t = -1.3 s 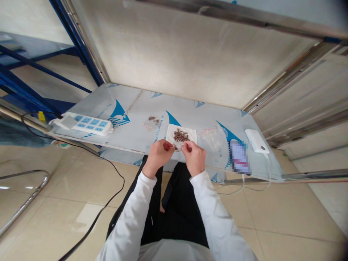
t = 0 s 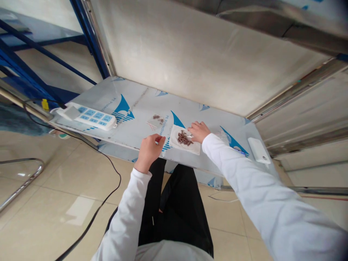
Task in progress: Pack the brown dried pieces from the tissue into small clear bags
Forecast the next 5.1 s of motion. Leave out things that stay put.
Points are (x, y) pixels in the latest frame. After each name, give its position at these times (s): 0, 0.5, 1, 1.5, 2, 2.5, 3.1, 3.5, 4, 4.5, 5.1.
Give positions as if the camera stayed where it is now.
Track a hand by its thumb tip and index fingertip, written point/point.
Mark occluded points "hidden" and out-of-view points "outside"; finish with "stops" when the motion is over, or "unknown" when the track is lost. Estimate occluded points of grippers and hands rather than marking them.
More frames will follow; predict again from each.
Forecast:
small clear zip bag: (189, 134) (189, 132) (217, 138) (224, 137) hidden hidden hidden hidden hidden hidden hidden
small clear zip bag: (155, 121) (155, 121) (155, 121) (160, 135) (190, 145) (189, 147) (192, 149) (194, 151) (190, 147) (191, 136) (186, 132)
left hand: (164, 138)/(164, 141) (156, 137)/(155, 140) unknown
right hand: (192, 137)/(189, 132) (194, 133)/(191, 133) (213, 139)/(221, 132) (217, 135)/(222, 129) (185, 144)/(181, 145) (187, 145)/(183, 145) (192, 153)/(190, 139) (183, 161)/(191, 137) (179, 154)/(183, 140) (188, 141)/(189, 134) (191, 133)/(188, 131)

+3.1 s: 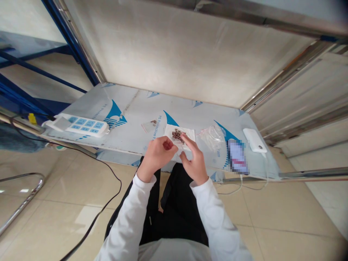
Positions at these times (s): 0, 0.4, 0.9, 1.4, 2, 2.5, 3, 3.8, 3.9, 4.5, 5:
small clear zip bag: (177, 147) (178, 148) (175, 145) (182, 134) (180, 130) (188, 130) (204, 135) hidden hidden hidden hidden
small clear zip bag: (150, 125) (150, 125) (150, 125) (150, 125) (150, 125) (150, 125) (150, 125) (152, 129) (158, 133) (172, 140) (177, 142)
left hand: (174, 147)/(173, 150) (178, 148)/(177, 148) (169, 143)/(173, 144) (155, 136)/(155, 139) (147, 143)/(147, 145) (145, 136)/(144, 138) (146, 131)/(143, 131) (156, 130)/(155, 131) (160, 130)/(161, 131) (176, 141)/(173, 141) (173, 141)/(171, 145)
right hand: (182, 150)/(179, 137) (173, 160)/(179, 135) (169, 153)/(172, 139) (181, 139)/(182, 132) (183, 130)/(181, 129) (189, 132)/(186, 124) (199, 140)/(205, 129) (202, 134)/(207, 125) (197, 133)/(199, 126) (172, 138)/(170, 138) (183, 142)/(181, 145)

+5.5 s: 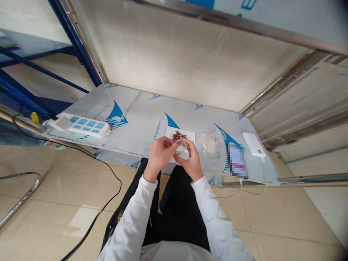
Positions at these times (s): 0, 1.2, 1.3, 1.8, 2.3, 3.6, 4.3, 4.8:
small clear zip bag: (181, 146) (182, 135) (182, 135) (183, 137) (183, 140) (204, 145) (205, 151) (207, 139)
left hand: (175, 145)/(175, 146) (144, 131)/(146, 139) (144, 132)/(147, 139) (173, 140)/(171, 141) (175, 136)/(175, 141) (198, 147)/(196, 149) (194, 153)/(191, 153) (175, 143)/(172, 144)
right hand: (173, 154)/(181, 138) (184, 135)/(181, 133) (185, 135)/(182, 132) (177, 141)/(183, 129) (196, 140)/(192, 142) (202, 153)/(209, 139) (207, 149)/(204, 150) (208, 143)/(213, 137)

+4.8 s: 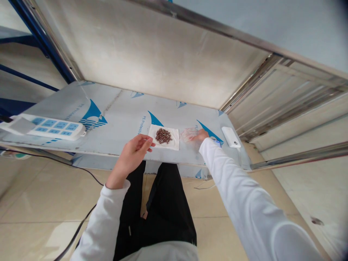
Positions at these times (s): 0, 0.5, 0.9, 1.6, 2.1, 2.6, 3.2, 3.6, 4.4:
bunch of empty clear bags: (191, 136) (196, 128) (134, 118) (126, 126) (123, 128) (119, 124) stops
small clear zip bag: hidden hidden hidden hidden hidden (112, 124) (152, 146) (162, 150) (164, 153)
left hand: (153, 139)/(152, 142) (150, 140)/(150, 142) (106, 135)/(111, 139) (126, 130)/(125, 124) (125, 125)/(117, 122) (115, 121)/(112, 123) (158, 152)/(154, 153) (157, 149)/(155, 152) (135, 137)/(132, 127)
right hand: (191, 139)/(195, 133) (198, 130)/(201, 128) (139, 118)/(144, 115) (148, 152)/(151, 147) (142, 170)/(142, 166) (142, 171)/(141, 167) (156, 145)/(151, 145) (167, 146)/(165, 143) (161, 154)/(158, 155)

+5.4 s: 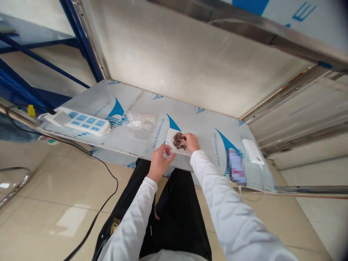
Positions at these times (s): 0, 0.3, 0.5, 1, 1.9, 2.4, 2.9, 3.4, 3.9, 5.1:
small clear zip bag: (168, 153) (171, 151) (176, 148) (184, 158) (183, 158) (178, 155) (173, 154) (185, 152) (185, 158) (173, 147)
left hand: (174, 154)/(171, 151) (177, 152)/(174, 149) (183, 150)/(178, 146) (188, 158)/(187, 153) (185, 159)/(183, 155) (180, 156)/(175, 154) (182, 154)/(174, 149) (187, 160)/(186, 153) (189, 156)/(190, 152) (171, 144)/(174, 145)
right hand: (183, 140)/(180, 138) (183, 134)/(182, 133) (181, 140)/(178, 136) (186, 155)/(186, 163) (182, 158)/(182, 166) (180, 148)/(179, 145) (184, 144)/(184, 143) (197, 149)/(195, 148) (195, 151)/(191, 146) (188, 140)/(188, 139)

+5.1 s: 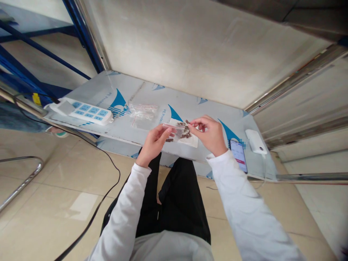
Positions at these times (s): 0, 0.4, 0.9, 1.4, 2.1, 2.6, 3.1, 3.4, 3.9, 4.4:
small clear zip bag: (173, 133) (183, 137) (183, 137) (186, 142) (184, 144) (181, 146) (174, 145) (168, 146) (173, 147) (193, 157)
left hand: (172, 129)/(175, 131) (185, 135)/(188, 136) (184, 133)/(189, 133) (185, 133)/(184, 133) (185, 137)/(185, 138) (182, 139)/(181, 138) (174, 139)/(175, 138) (168, 139)/(167, 138) (178, 141)/(176, 140) (183, 142)/(183, 148)
right hand: (189, 126)/(189, 126) (187, 133)/(191, 135) (190, 133)/(189, 132) (189, 138)/(188, 136) (191, 138)/(189, 136) (187, 141)/(186, 139) (178, 140)/(178, 140) (175, 139)/(172, 141) (179, 141)/(176, 142) (204, 147)/(205, 148)

